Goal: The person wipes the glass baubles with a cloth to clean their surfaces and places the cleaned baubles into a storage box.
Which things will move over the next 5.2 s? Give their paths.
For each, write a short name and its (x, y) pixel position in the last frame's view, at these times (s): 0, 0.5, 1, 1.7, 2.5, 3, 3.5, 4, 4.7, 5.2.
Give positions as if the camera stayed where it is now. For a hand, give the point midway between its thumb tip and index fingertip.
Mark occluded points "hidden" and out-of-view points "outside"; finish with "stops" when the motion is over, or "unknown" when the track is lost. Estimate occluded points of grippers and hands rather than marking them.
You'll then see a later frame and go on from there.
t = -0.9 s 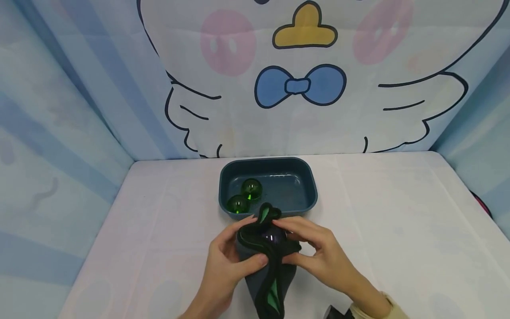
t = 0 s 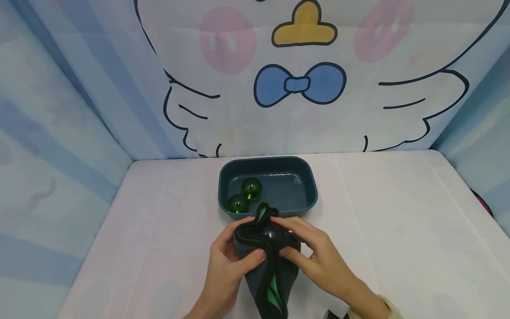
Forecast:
right hand: (276, 232) (279, 238) (279, 237) (281, 238) (283, 242) (281, 244) (279, 242) stops

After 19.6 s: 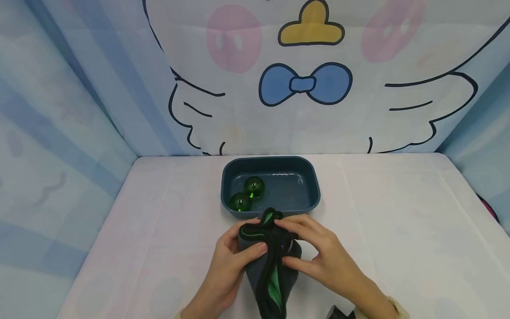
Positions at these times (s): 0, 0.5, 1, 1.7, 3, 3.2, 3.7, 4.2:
purple glass bauble: (279, 239) (281, 235) (281, 221) (286, 198) (278, 199) (278, 199) (278, 199) (273, 202)
dark gray and green cloth: (270, 264) (268, 263) (261, 258) (239, 266) (222, 258) (236, 262) (249, 264) (250, 264)
left hand: (265, 230) (265, 229) (257, 225) (243, 237) (237, 245) (248, 247) (230, 247) (227, 244)
right hand: (280, 240) (283, 232) (285, 220) (286, 198) (277, 196) (277, 196) (275, 195) (282, 190)

